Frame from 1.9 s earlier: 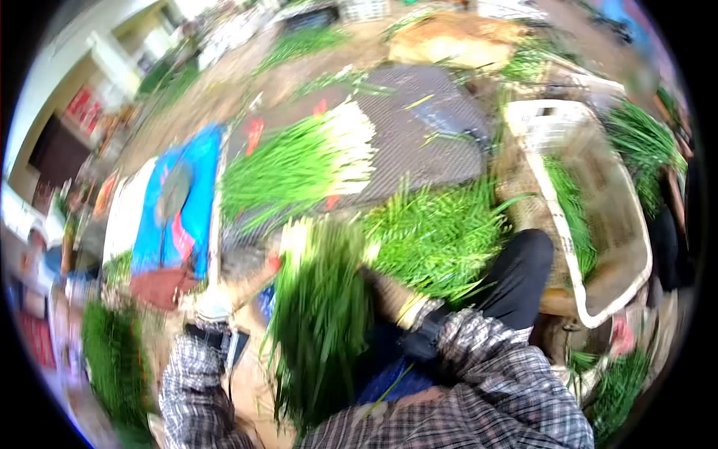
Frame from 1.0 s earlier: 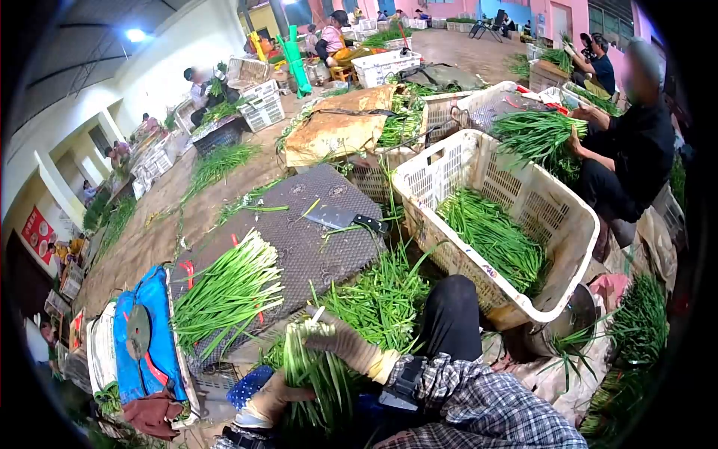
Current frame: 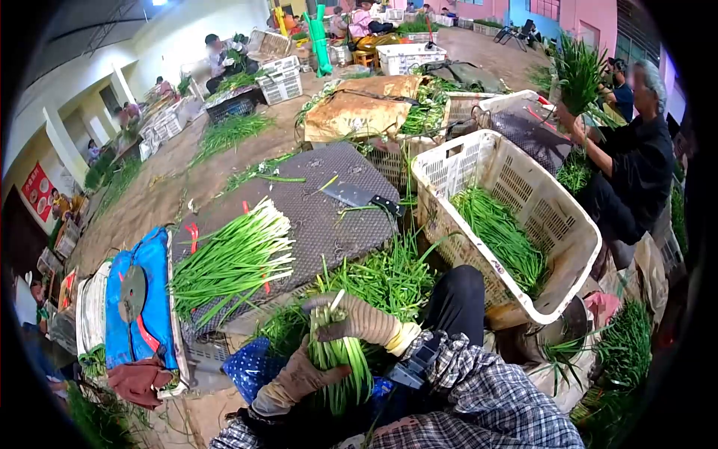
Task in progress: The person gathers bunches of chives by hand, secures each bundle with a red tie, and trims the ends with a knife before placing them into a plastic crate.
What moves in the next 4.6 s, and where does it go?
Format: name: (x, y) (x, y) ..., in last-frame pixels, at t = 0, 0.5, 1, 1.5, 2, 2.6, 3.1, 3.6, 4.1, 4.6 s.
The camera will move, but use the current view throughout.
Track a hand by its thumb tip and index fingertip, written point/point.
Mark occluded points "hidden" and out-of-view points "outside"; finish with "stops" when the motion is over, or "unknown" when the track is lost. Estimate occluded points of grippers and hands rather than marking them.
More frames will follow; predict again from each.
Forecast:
large bunch of chives: (340, 365) (350, 367) (378, 356) (395, 307) (265, 194) (204, 237) (240, 222) (244, 229) (237, 225) (218, 246)
single chive stalk: hidden hidden hidden hidden hidden hidden (289, 178) (369, 191) hidden hidden
left hand: (350, 370)/(331, 333) (346, 380)/(358, 346) (353, 368)/(360, 325) (346, 316)/(342, 281) (307, 267)/(187, 204) (250, 247)/(233, 202) (243, 225)/(233, 191) (246, 223)/(242, 199) (241, 217)/(237, 204) (254, 239)/(239, 203)
right hand: (319, 341)/(306, 306) (322, 347)/(315, 334) (355, 314)/(351, 296) (402, 225)/(402, 203) (232, 129)/(208, 113) (258, 209)/(263, 203) (305, 158)/(302, 166) (389, 117)/(385, 131) (267, 212)/(264, 218) (290, 223)/(291, 208)

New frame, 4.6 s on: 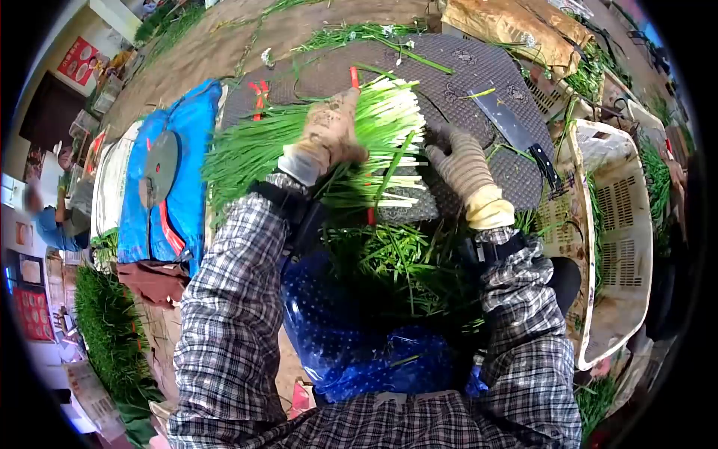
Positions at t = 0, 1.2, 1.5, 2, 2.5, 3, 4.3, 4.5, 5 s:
large bunch of chives: (303, 146) (332, 155) (319, 147) (331, 152) (302, 142) (308, 134) (333, 141) (334, 144) (337, 148)
red tie: (370, 216) (370, 216) (370, 216) (370, 216) (370, 216) (374, 169) hidden hidden (339, 77)
left hand: (365, 151)/(352, 89) (363, 154)/(352, 82) (362, 153)/(351, 89) (357, 151)/(356, 90) (365, 172)/(353, 93) (358, 158)/(354, 90) (364, 134)/(348, 82) (361, 131)/(338, 79) (359, 131)/(341, 89)
right hand: (428, 149)/(434, 125) (387, 241)/(382, 232) (419, 152)/(421, 147) (393, 192)/(395, 162) (411, 151)/(414, 139) (394, 180)/(395, 176) (387, 168)/(390, 161) (385, 159)/(388, 149) (382, 152)/(386, 124)

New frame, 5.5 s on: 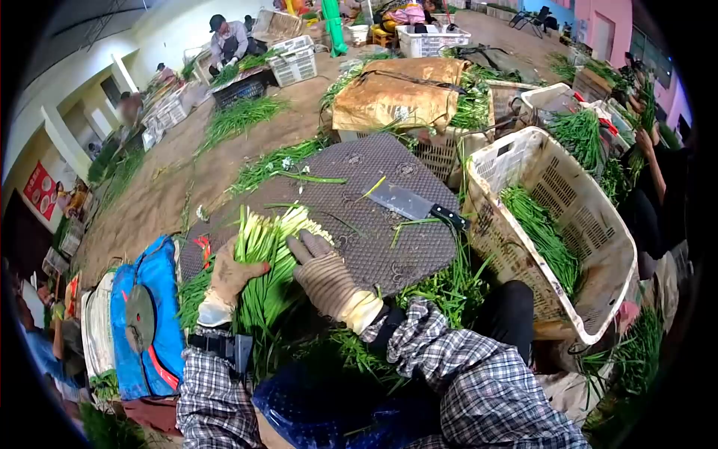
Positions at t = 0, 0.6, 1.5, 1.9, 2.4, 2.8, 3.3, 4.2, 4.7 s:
large bunch of chives: (269, 286) (267, 293) (259, 272) (269, 274) (246, 277) (252, 270) (240, 273) (250, 296) (246, 300)
small bunch of chives: (249, 269) (242, 286) (174, 272) (190, 276) stops
red tie: (256, 224) (256, 224) (256, 224) (256, 224) (258, 227) (282, 260) (254, 224) (293, 259) (293, 272)
left hand: (269, 265)/(261, 236) (280, 279)/(264, 249) (223, 258)/(202, 228) (275, 271)/(270, 232) (294, 288)/(269, 240) (285, 276)/(267, 237) (291, 276)/(278, 255) (309, 304)/(291, 263) (312, 301)/(294, 266)
right hand: (301, 276)/(302, 270) (279, 261)/(264, 245) (288, 277)/(283, 260) (290, 277)/(282, 274) (270, 252)/(280, 250) (268, 238)/(278, 237) (255, 252)/(261, 251) (276, 231)/(287, 227) (307, 241)/(304, 248)

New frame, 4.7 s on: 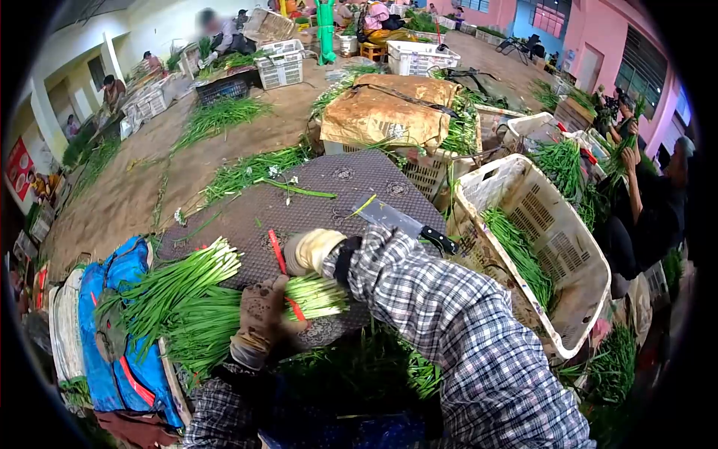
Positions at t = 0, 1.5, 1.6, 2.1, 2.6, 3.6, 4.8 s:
large bunch of chives: (236, 317) (235, 322) (238, 321) (230, 327) (250, 322) (246, 320) (293, 375)
red tie: (287, 290) (306, 273) (301, 272) (291, 318) (294, 308) (297, 294) (336, 352)
left hand: (306, 320)/(288, 283) (303, 318)/(284, 282) (302, 318)/(282, 282) (303, 325)/(286, 291) (299, 313)/(294, 281) (309, 307)/(306, 293) (284, 417)/(279, 380)
right hand: (307, 259)/(302, 266) (284, 251)/(287, 241) (277, 250)/(281, 245) (288, 309)/(283, 299) (327, 294)/(319, 270) (306, 297)/(299, 289) (342, 380)/(335, 371)

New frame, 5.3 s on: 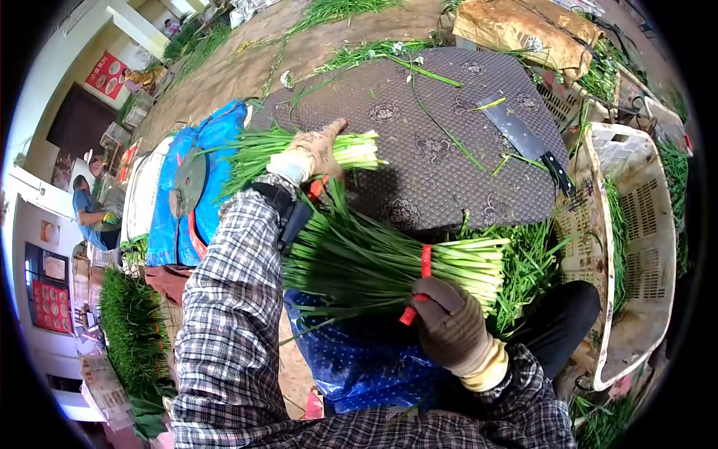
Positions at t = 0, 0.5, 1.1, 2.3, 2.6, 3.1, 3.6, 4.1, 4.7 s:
large bunch of chives: (376, 260) (406, 232) (362, 241) (385, 191) (402, 180) (376, 180) (357, 182) (344, 194) (353, 199)
small bunch of chives: (294, 155) (270, 145) hidden (268, 142) stops
red tie: (425, 267) (497, 237) (483, 289) (450, 155) (449, 157) (453, 150) (449, 177) (451, 174) (436, 185)
left hand: (338, 173)/(341, 121) (305, 119)/(284, 80) (311, 235)/(328, 213) (415, 290)/(432, 268) (474, 213)/(447, 88) (433, 191)/(448, 146) (451, 196)/(442, 150) (442, 166)/(436, 154) (425, 169)/(423, 162)
right hand: (417, 311)/(413, 299) (493, 259)/(498, 249) (493, 285)/(500, 271) (441, 175)/(447, 170) (442, 175)/(444, 172) (429, 188)/(428, 170) (447, 160)/(450, 149) (451, 157)/(458, 150) (426, 156)/(436, 150)

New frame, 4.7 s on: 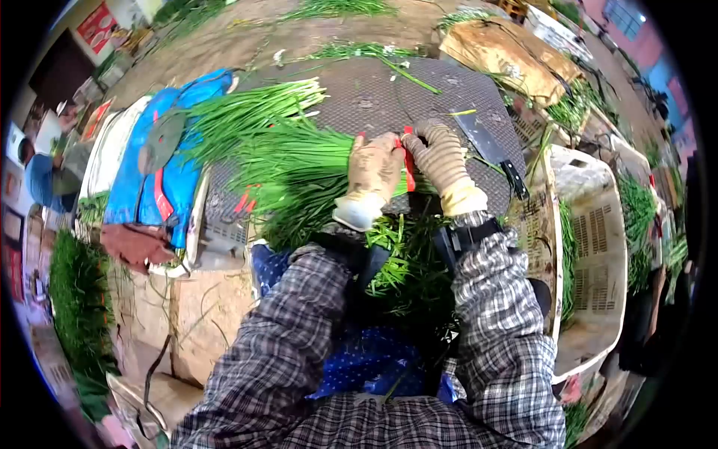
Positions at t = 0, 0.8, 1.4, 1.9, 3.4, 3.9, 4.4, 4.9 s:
large bunch of chives: (331, 168) (344, 148) (414, 133) (401, 165) (613, 295) (608, 424) (578, 379) (577, 381)
red tie: (408, 166) (416, 178) (447, 138) (458, 82) (549, 348) (578, 427) hidden hidden
left hand: (400, 151)/(399, 145) (425, 146)/(424, 146) (460, 112)/(460, 110) (451, 58)/(470, 45) (542, 298)/(569, 284) (586, 433)/(628, 400) (586, 286)/(591, 240) (531, 213)/(525, 186)
right hand: (404, 139)/(413, 136) (414, 134)/(412, 134) (472, 125)/(476, 132) (460, 407)/(451, 382) (615, 354)/(632, 297) unknown

